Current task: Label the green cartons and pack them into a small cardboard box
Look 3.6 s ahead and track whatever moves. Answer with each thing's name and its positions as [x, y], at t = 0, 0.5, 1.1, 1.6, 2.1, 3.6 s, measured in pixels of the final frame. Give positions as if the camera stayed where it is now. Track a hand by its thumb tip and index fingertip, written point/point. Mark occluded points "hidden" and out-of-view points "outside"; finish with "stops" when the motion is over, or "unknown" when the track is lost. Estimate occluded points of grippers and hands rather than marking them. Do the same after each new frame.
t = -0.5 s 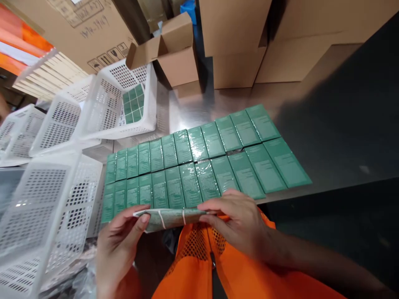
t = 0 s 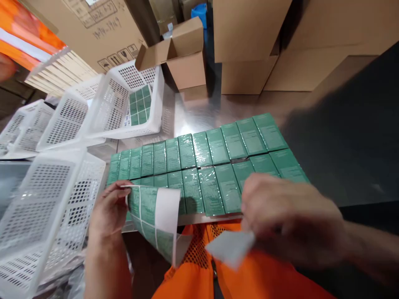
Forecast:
sheet of green labels: [156, 218] [179, 217] [186, 211] [183, 213] [187, 192] [207, 210]
green label sticker: [229, 248] [203, 149] [203, 152] [202, 152] [204, 147] [204, 147]
green label sticker: hidden hidden hidden hidden [197, 202] [222, 145]
left hand: [132, 189]/[131, 186] [197, 160]/[196, 169] [199, 160]/[196, 171] [195, 159]/[192, 171] [165, 138]/[169, 148] [217, 155]/[214, 159]
right hand: [249, 232]/[252, 243] [203, 140]/[207, 139] [203, 142]/[206, 142] [207, 136]/[208, 130] [200, 164]/[199, 163] [221, 130]/[222, 133]

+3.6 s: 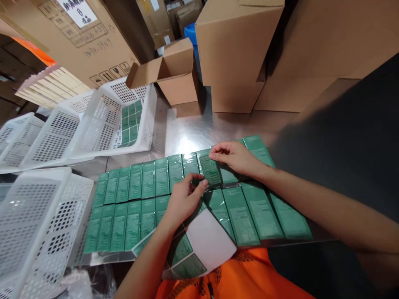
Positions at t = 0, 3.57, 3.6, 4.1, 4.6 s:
green shrink-wrapped carton: [292, 216] [292, 216] [292, 216] [298, 229] [285, 208]
right hand: [209, 155]/[210, 157] [283, 157]/[278, 138] [284, 160]/[277, 140] [310, 253]/[284, 178] [271, 226]/[271, 167]

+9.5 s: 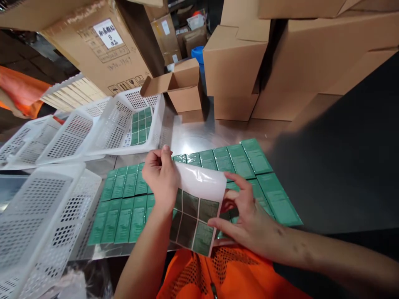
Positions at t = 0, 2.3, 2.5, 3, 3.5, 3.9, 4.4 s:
sheet of green labels: [196, 208] [198, 190] [187, 206] [228, 223] [238, 224] [235, 225] [230, 211]
green label sticker: [203, 238] [289, 155] [263, 152] [254, 157] [247, 162] [245, 165] [244, 165]
left hand: [166, 147]/[171, 157] [192, 150]/[186, 158] [207, 156]/[203, 167] [237, 167]/[234, 176] [242, 173]/[237, 183] [241, 175]/[237, 183] [227, 161]/[225, 170]
right hand: [212, 218]/[221, 174] [290, 142]/[288, 141] [259, 139]/[258, 139] [249, 147]/[247, 148] [243, 151]/[243, 152] [242, 154]/[241, 154] [244, 153]/[241, 138]

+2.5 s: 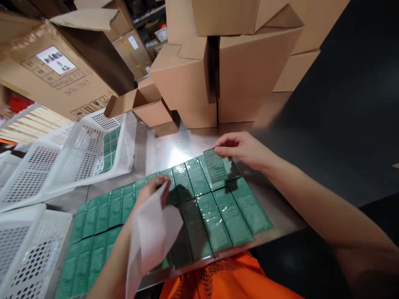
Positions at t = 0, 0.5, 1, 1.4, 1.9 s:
sheet of green labels: [150, 237] [197, 244] [209, 242] [208, 243] [202, 229]
green label sticker: [216, 165] [215, 168] [214, 172] stops
left hand: [172, 174]/[169, 186] [204, 179]/[205, 187] [212, 182]/[209, 194] [213, 184]/[210, 194] [196, 173]/[195, 183]
right hand: [212, 152]/[214, 149] [210, 158]/[211, 157] [210, 160]/[211, 160] [211, 162]/[211, 162] [211, 161]/[208, 147]

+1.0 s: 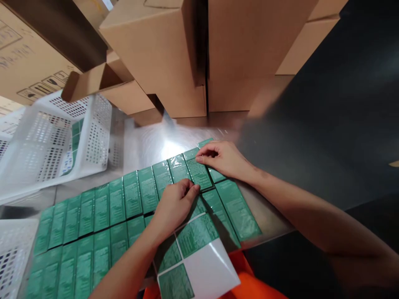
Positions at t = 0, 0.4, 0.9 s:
sheet of green labels: [190, 257] [189, 257] [182, 242]
left hand: [198, 184]/[193, 197] [199, 185]/[194, 197] [178, 175]/[178, 185]
right hand: [195, 159]/[197, 158] [198, 159]/[197, 159] [197, 160]/[194, 142]

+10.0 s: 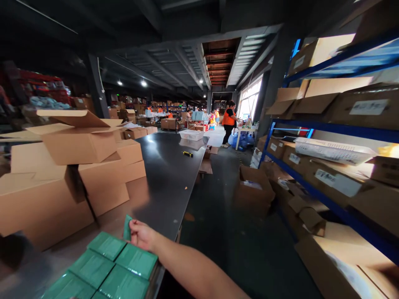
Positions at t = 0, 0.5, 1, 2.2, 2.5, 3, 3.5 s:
green label sticker: [128, 228] [113, 244] [105, 245] outside outside outside outside
right hand: [124, 223]/[132, 224] [109, 235]/[119, 238] [110, 226]/[115, 236] outside outside outside outside

